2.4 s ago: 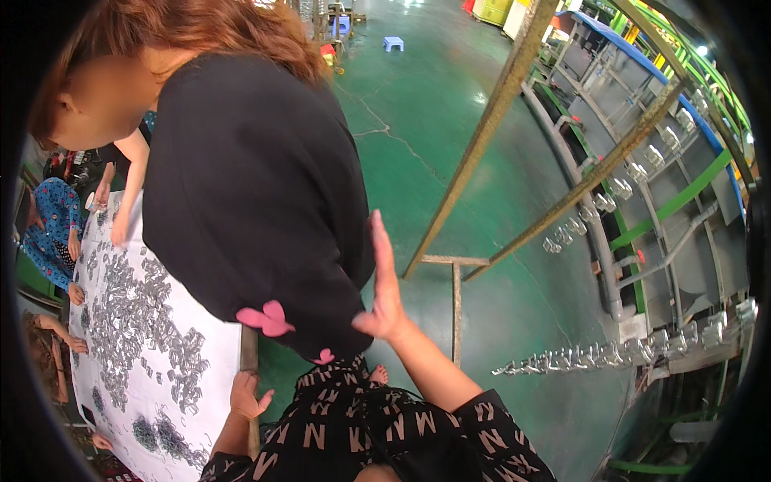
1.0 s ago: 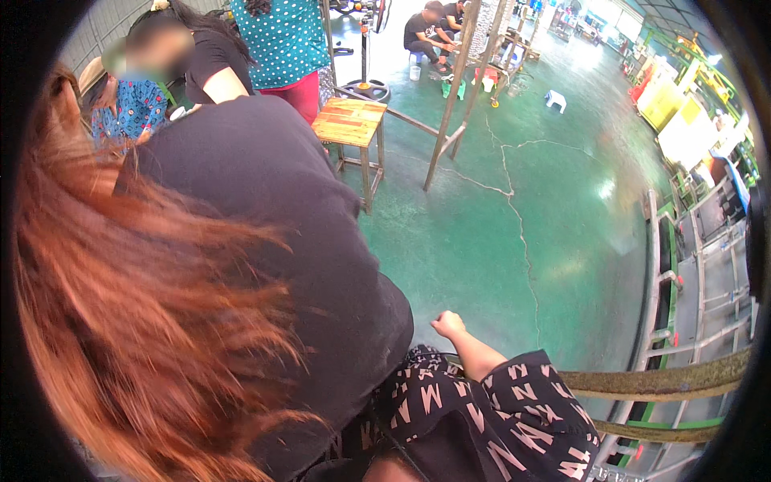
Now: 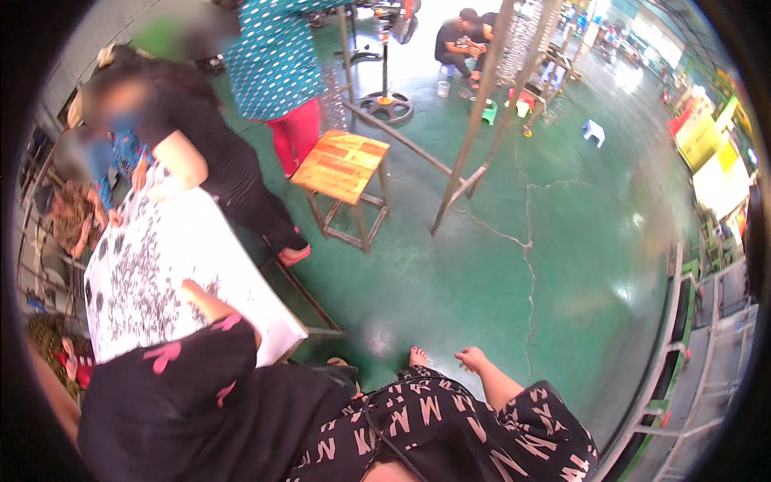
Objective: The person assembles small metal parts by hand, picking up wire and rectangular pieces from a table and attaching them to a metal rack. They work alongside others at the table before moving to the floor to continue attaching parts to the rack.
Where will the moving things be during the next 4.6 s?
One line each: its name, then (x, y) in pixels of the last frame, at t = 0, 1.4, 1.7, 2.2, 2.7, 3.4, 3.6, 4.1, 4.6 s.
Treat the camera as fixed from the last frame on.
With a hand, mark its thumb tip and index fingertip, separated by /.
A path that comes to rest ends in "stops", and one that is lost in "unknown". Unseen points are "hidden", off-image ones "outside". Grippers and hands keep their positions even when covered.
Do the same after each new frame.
left hand: (297, 336)/(289, 332) (505, 204)/(498, 207) (522, 169)/(518, 173) (518, 113)/(513, 116) (505, 106)/(500, 111) (481, 82)/(485, 85) (484, 81)/(490, 87) stops
right hand: (453, 355)/(457, 358) (555, 209)/(559, 214) (553, 184)/(555, 192) (542, 129)/(543, 136) (526, 118)/(528, 124) (516, 80)/(515, 81) (518, 82)/(519, 81) (520, 79)/(524, 79) (519, 82)/(520, 84)

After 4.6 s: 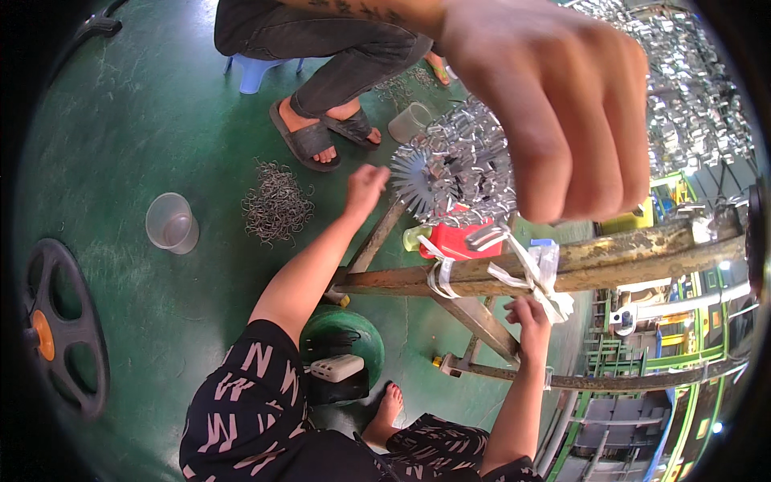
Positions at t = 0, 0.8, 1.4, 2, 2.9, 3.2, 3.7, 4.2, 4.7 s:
left hand: (387, 170)/(383, 176) (440, 234)/(446, 225) (434, 233)/(434, 228) (440, 234)/(441, 230) (426, 236)/(426, 232) (432, 237)/(432, 231) (442, 225)/(438, 219) stops
right hand: (519, 300)/(513, 297) (462, 236)/(458, 242) (451, 235)/(450, 240) (454, 238)/(452, 245) (445, 251)/(453, 263) (452, 232)/(449, 230) (457, 230)/(466, 226) (461, 230)/(462, 229) (457, 227)/(456, 230)

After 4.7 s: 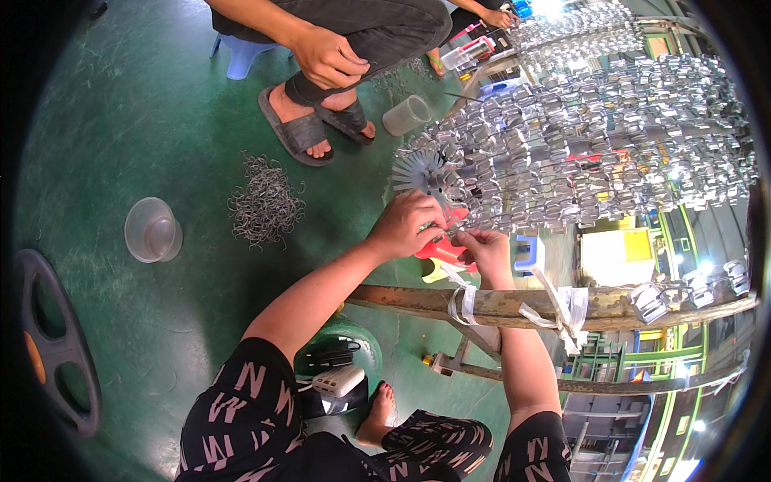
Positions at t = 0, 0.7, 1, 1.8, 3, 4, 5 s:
cylindrical rack loaded with metal clips: (572, 147) (572, 147) (572, 147) (572, 147) (521, 185) (517, 181) (524, 170)
left hand: (439, 232)/(438, 226) (410, 209)/(408, 203) (367, 173)/(362, 177) (284, 231)/(286, 248) (430, 225)/(428, 203) (420, 231)/(417, 217) (446, 217)/(446, 200)
right hand: (458, 234)/(456, 236) (477, 259)/(480, 255) (518, 286)/(521, 276) (557, 303)/(556, 295) (573, 311)/(567, 303) (570, 311)/(565, 305) (573, 316)/(567, 311)

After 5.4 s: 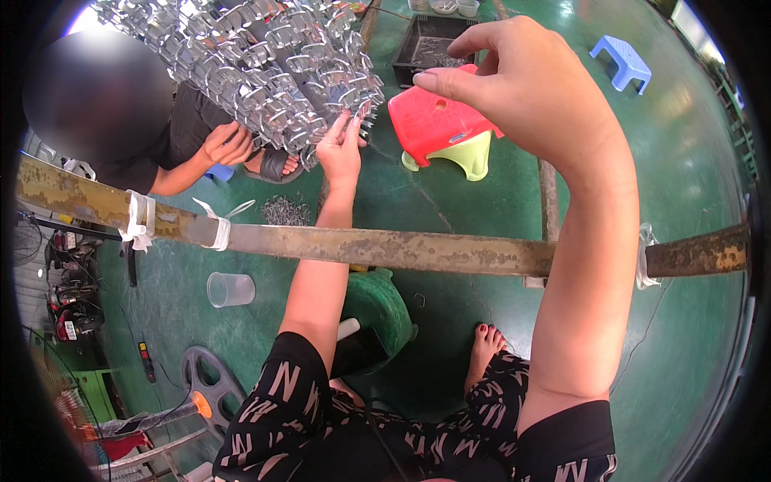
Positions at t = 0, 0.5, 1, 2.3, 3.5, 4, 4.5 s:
cylindrical rack loaded with metal clips: (265, 58) (263, 68) (279, 61) (271, 61) (210, 31) (228, 20) (242, 23)
thin metal wire: (410, 67) (403, 70) (414, 75) (428, 83) hidden hidden hidden
small rectangular metal clip: hidden hidden hidden (352, 149) hidden (257, 240) (305, 138)
left hand: (355, 123)/(347, 113) (362, 153)/(357, 150) (361, 136)/(345, 122) (344, 157)/(342, 150) (350, 278)/(347, 269) (244, 238)/(242, 233) (286, 149)/(282, 147)
right hand: (437, 76)/(476, 75) (426, 77)/(464, 69) (435, 84)/(470, 60) (433, 87)/(469, 63) (291, 153)/(296, 139) (309, 136)/(323, 127) (297, 129)/(314, 112)

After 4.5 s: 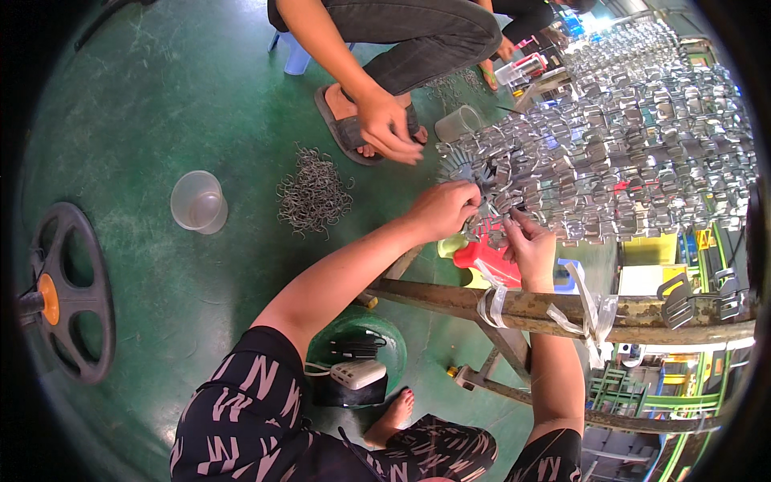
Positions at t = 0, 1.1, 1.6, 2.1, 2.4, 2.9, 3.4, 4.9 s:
cylindrical rack loaded with metal clips: (596, 159) (593, 167) (594, 165) (594, 165) (594, 165) (594, 165) (594, 165) (574, 99)
small rectangular metal clip: (479, 211) (493, 202) (497, 198) hidden hidden hidden hidden hidden
left hand: (475, 210)/(472, 203) (478, 212)/(479, 206) (454, 220)/(453, 215) (459, 228)/(458, 225) (449, 222)/(449, 218) (373, 241)/(370, 231) (425, 331)/(434, 309) (416, 187)/(426, 194)
right hand: (505, 221)/(508, 212) (498, 214)/(495, 214) (498, 260)/(498, 262) (511, 265)/(511, 265) (530, 282)/(534, 277) (625, 341)/(625, 330) (636, 372)/(634, 367) (633, 365)/(628, 357)

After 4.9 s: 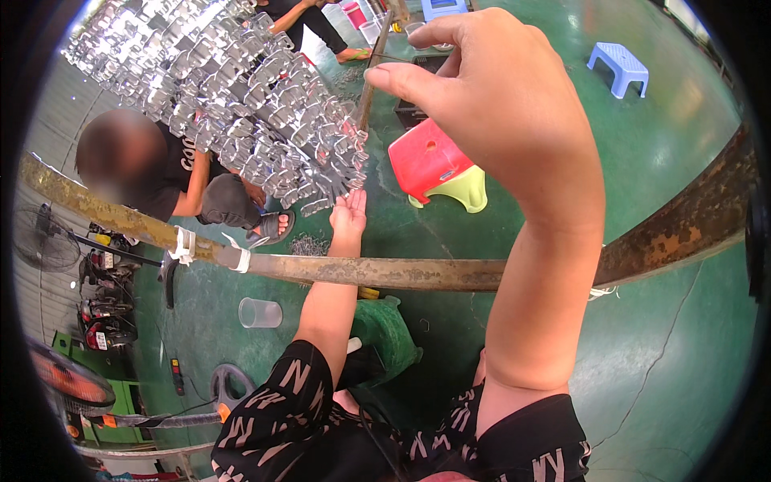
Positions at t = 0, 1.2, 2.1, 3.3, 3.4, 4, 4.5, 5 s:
cylindrical rack loaded with metal clips: (241, 90) (262, 112) (265, 130) (275, 112) (276, 111) (260, 117) (273, 111) (267, 119)
thin metal wire: (383, 57) (349, 79) (327, 86) (340, 81) (341, 81) (337, 84) (351, 75) (352, 74)
left hand: (333, 198)/(346, 192) (307, 206)/(317, 208) (357, 218)/(355, 218) (356, 187)/(345, 173) (358, 186)/(348, 174) (356, 187)/(356, 180) (350, 169)/(348, 164) (357, 169)/(357, 163)
right hand: (392, 66)/(440, 59) (368, 92)/(422, 68) (339, 101)/(397, 71) (355, 93)/(407, 72) (358, 94)/(409, 70) (351, 96)/(408, 69) (374, 93)/(414, 63) (379, 93)/(419, 65)

